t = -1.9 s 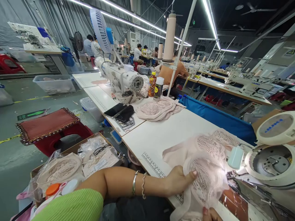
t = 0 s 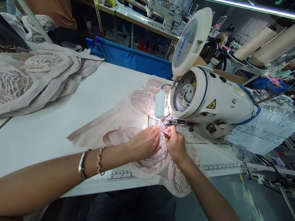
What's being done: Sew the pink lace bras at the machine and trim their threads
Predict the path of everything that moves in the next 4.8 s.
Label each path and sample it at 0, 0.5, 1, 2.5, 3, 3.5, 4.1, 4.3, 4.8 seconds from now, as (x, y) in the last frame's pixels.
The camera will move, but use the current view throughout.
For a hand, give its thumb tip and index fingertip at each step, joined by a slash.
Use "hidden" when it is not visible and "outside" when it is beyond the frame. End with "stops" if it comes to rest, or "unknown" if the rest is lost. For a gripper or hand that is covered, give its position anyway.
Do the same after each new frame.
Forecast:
pink lace bra: (159, 163) (159, 163) (160, 163) (157, 159) (161, 152) (161, 148) (163, 144) stops
orange thread snips with black blades: (166, 136) (163, 138) (162, 137) (172, 158) (170, 141) (171, 138) (171, 136) (173, 137) (176, 146)
left hand: (163, 145)/(160, 133) (161, 143)/(162, 130) (162, 142)/(162, 127) unknown
right hand: (167, 133)/(165, 134) (165, 133)/(161, 127) (167, 131)/(161, 125) (167, 149)/(171, 157) (172, 139)/(163, 128) (173, 137)/(163, 127) (174, 133)/(162, 127) (175, 136)/(169, 129) (182, 140)/(166, 135)

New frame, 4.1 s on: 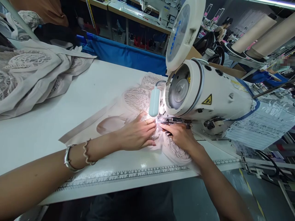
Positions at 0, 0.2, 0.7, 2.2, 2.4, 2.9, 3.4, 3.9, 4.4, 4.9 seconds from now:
pink lace bra: (160, 142) (161, 143) (161, 143) (161, 132) stops
pink lace bra: (136, 98) (136, 98) (136, 98) (94, 76) (69, 68) (63, 64) outside outside outside outside
orange thread snips with black blades: (168, 134) (171, 135) (174, 144) (145, 154) (121, 128) (126, 108) (136, 156) outside outside outside
left hand: (157, 142)/(157, 134) (158, 142)/(153, 134) (158, 144)/(154, 136) (72, 41)/(101, 56) (25, 23)/(80, 40) (22, 21)/(78, 37) (45, 200)/(74, 153) outside/(132, 219) outside outside
right hand: (171, 131)/(159, 126) (172, 133)/(166, 127) (180, 138)/(164, 134) (135, 150)/(133, 161) (121, 107)/(115, 127) (131, 94)/(128, 101) (115, 154)/(119, 169) outside outside outside

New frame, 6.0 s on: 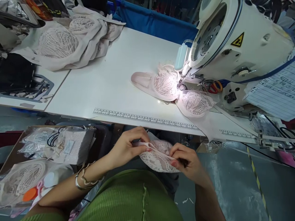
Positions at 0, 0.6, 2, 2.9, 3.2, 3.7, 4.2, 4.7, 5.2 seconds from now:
pink lace bra: (158, 157) (155, 144) (156, 152) (160, 150) (160, 147) (159, 154) stops
orange thread snips with black blades: (183, 162) hidden (190, 155) (185, 150) (180, 153) hidden hidden hidden hidden
left hand: (153, 146)/(149, 147) (146, 147)/(144, 147) (152, 163)/(157, 143) (162, 150)/(155, 156) (168, 153)/(167, 149) (168, 146)/(166, 152) (168, 145)/(163, 153) stops
right hand: (170, 161)/(173, 167) (175, 145)/(165, 144) (173, 154)/(176, 159) (173, 146)/(179, 151) (168, 149)/(171, 148) (174, 141)/(165, 146) (167, 140)/(167, 141) (166, 143)/(166, 142) (166, 143)/(165, 141)

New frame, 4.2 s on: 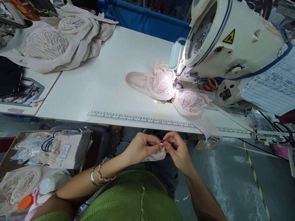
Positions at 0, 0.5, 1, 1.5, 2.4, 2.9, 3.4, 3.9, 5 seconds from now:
pink lace bra: (156, 153) (156, 154) (156, 154) (158, 153) (153, 146) (150, 145) (75, 162) (75, 163) (94, 129)
orange thread snips with black blades: hidden hidden hidden hidden (195, 139) (164, 156) (158, 138) (138, 140) (140, 123)
left hand: (165, 145)/(160, 153) (164, 146)/(158, 154) (165, 146)/(158, 154) (163, 144)/(159, 141) (139, 144)/(143, 137) (144, 150)/(147, 147) (74, 154)/(60, 166) (59, 151)/(49, 165) (82, 112)/(82, 112)
right hand: (164, 140)/(164, 141) (163, 143)/(163, 142) (163, 143)/(162, 140) (163, 140)/(165, 147) (186, 135)/(187, 135) (162, 145)/(156, 150) (148, 138)/(147, 139) (135, 134)/(125, 136) (141, 118)/(136, 119)

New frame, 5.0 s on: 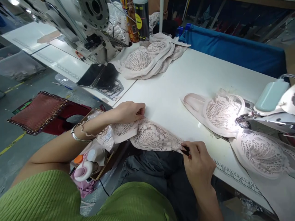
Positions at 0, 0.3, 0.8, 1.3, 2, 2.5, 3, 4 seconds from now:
pink lace bra: (238, 134) (238, 134) (238, 134) (238, 134) (234, 131) (234, 132) (231, 130) (234, 139)
pink lace bra: (143, 134) (143, 133) (150, 149) (179, 169) (188, 165) stops
orange thread snips with black blades: (186, 150) (196, 159) (217, 181) (244, 209) (264, 138) (249, 142) (248, 142) (246, 140)
left hand: (140, 116)/(139, 116) (141, 115)/(138, 115) (143, 137)/(139, 140) (168, 154)/(172, 155) (222, 129)/(218, 134) (221, 125)/(226, 130) (223, 118)/(229, 126) (229, 138)/(236, 128)
right hand: (190, 146)/(183, 143) (199, 158)/(185, 146) (198, 180)/(195, 177) (241, 188)/(237, 185) (260, 134)/(257, 133) (256, 142)/(237, 127) (256, 141)/(235, 127) (254, 142)/(242, 131)

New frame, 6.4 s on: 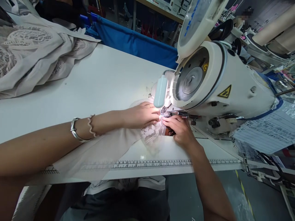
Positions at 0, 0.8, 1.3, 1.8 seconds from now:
pink lace bra: (151, 130) (150, 129) (144, 115) (142, 111)
orange thread snips with black blades: (171, 132) (173, 135) stops
left hand: (157, 120)/(155, 123) (157, 120)/(158, 124) (157, 122)/(154, 125) (158, 128)/(160, 131)
right hand: (175, 126)/(161, 123) (170, 126)/(160, 126) (172, 126)/(163, 128) (169, 127)/(164, 131)

